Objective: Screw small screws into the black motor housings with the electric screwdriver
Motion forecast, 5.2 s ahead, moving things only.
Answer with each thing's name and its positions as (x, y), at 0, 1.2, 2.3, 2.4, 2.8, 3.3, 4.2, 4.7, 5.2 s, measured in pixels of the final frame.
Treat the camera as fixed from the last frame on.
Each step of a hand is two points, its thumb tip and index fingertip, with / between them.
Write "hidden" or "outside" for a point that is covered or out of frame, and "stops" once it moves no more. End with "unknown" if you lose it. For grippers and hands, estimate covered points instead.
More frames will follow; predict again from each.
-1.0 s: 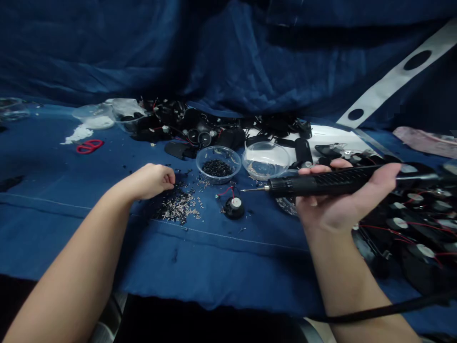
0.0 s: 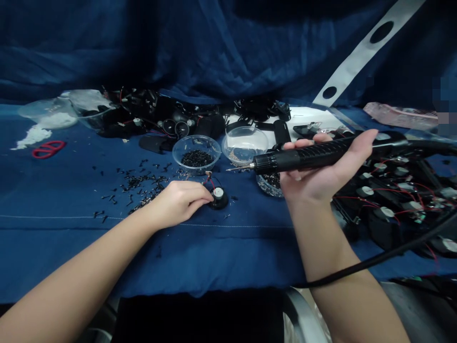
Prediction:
black motor housing with red wires: (218, 198) (222, 204) (218, 191) (218, 191) (218, 190) (216, 189) (216, 189) stops
left hand: (209, 200)/(213, 203) (214, 207)/(218, 212) (217, 199)/(221, 201) (217, 200)/(220, 201) (215, 197)/(216, 199) (210, 197)/(217, 193) (211, 204)/(215, 198) (190, 187)/(198, 187) (205, 179)/(208, 167)

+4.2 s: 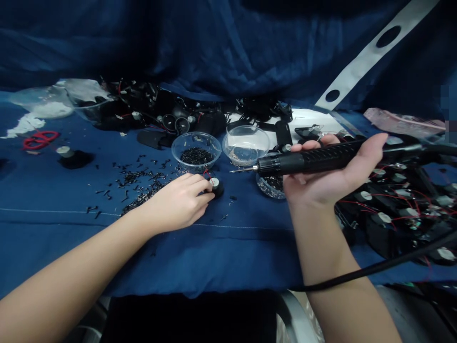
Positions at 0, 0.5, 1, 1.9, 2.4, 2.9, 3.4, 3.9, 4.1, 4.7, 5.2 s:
left hand: (209, 203)/(214, 198) (189, 185)/(197, 185) (205, 178)/(207, 165) (200, 171)/(202, 169) (197, 168)/(195, 167) (200, 179)/(198, 168) (205, 177)/(214, 179) (209, 179)/(207, 172) (208, 182)/(202, 178) (206, 163)/(208, 159) (224, 179)/(228, 184)
right hand: (398, 129)/(325, 141) (408, 132)/(327, 142) (399, 130)/(326, 140) (398, 128)/(327, 140) (396, 129)/(327, 139) (389, 134)/(330, 141) (402, 131)/(331, 140) (398, 134)/(334, 141) (402, 132)/(335, 142) (408, 131)/(339, 140) (405, 131)/(343, 139)

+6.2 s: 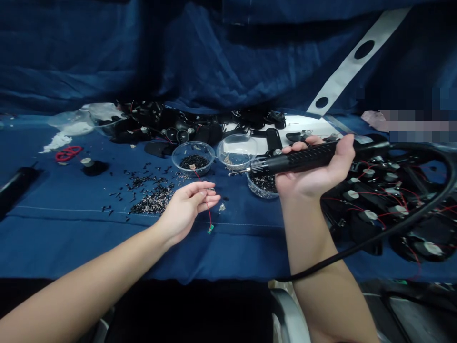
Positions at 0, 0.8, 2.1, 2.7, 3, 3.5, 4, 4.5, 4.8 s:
black electric screwdriver: (311, 157) (305, 157) (290, 161) (289, 162) (290, 162) (300, 160) (305, 158) stops
left hand: (211, 191)/(214, 186) (207, 191)/(202, 193) (213, 194)/(214, 197) (215, 196)/(214, 201) (206, 196)/(208, 190) (197, 197)/(202, 201) (208, 196)/(208, 196) stops
right hand: (355, 135)/(311, 142) (347, 136)/(303, 144) (323, 139)/(282, 148) (321, 139)/(280, 148) (323, 139)/(281, 148) (345, 136)/(300, 145) (353, 136)/(307, 146) (357, 135)/(306, 145) (352, 135)/(304, 145)

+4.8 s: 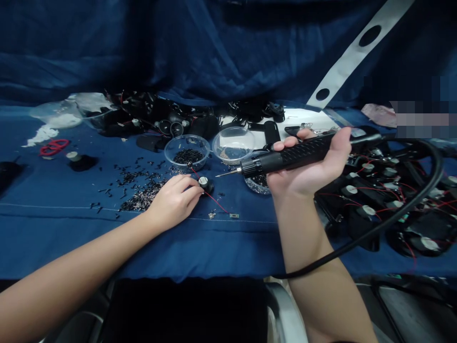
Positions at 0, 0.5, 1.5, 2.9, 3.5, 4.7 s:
black electric screwdriver: (303, 152) (304, 151) (302, 153) (265, 158) (261, 159) (220, 136)
right hand: (357, 126)/(304, 137) (358, 125)/(305, 137) (355, 124)/(303, 137) (264, 144)/(252, 149) (258, 147)/(248, 150) (200, 137)/(207, 134)

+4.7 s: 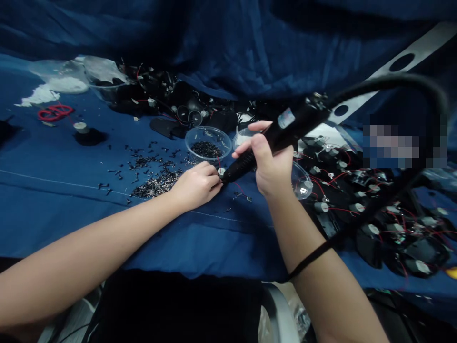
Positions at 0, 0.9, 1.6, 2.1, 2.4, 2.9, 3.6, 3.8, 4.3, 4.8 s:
black electric screwdriver: (271, 136) (271, 135) (264, 133) (284, 138) (293, 160) (313, 166) (324, 166) (330, 169) (321, 171) (315, 171)
left hand: (221, 183)/(217, 185) (218, 180)/(220, 182) (219, 182)/(219, 182) (220, 182)/(220, 182) (221, 184)/(220, 183) (227, 204)/(237, 200) (235, 210)/(235, 212) (234, 204)/(234, 208) (226, 195)/(230, 189) (220, 185)/(223, 185)
right hand: (253, 133)/(251, 130) (251, 142)/(238, 124) (241, 133)/(238, 136) (276, 129)/(263, 132) (292, 146)/(273, 153) (336, 151)/(293, 156) (358, 151)/(305, 154) (372, 157)/(312, 157) (363, 160)/(305, 158) (354, 157)/(303, 157)

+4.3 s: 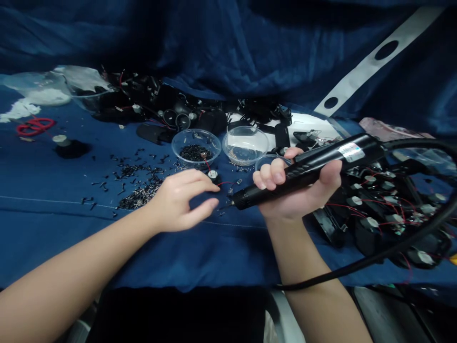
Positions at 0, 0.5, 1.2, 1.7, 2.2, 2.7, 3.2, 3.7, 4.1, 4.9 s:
black electric screwdriver: (308, 170) (303, 169) (304, 168) (305, 168) (311, 171) (315, 171) (312, 172) (307, 173) (303, 176) (250, 144)
black motor housing with red wires: (213, 179) (212, 180) (211, 180) (210, 178) (211, 181) (219, 192) stops
left hand: (215, 201)/(219, 194) (210, 190)/(214, 189) (212, 185)/(216, 185) (208, 184)/(213, 185) (208, 190)/(213, 187) (217, 200)/(221, 199) stops
right hand: (350, 155)/(291, 156) (341, 152)/(290, 155) (332, 150)/(289, 155) (335, 151)/(291, 156) (340, 158)/(298, 157) (322, 161)/(287, 158) (317, 161)/(282, 160) (310, 166)/(277, 163) (304, 172)/(274, 165) (227, 157)/(225, 163)

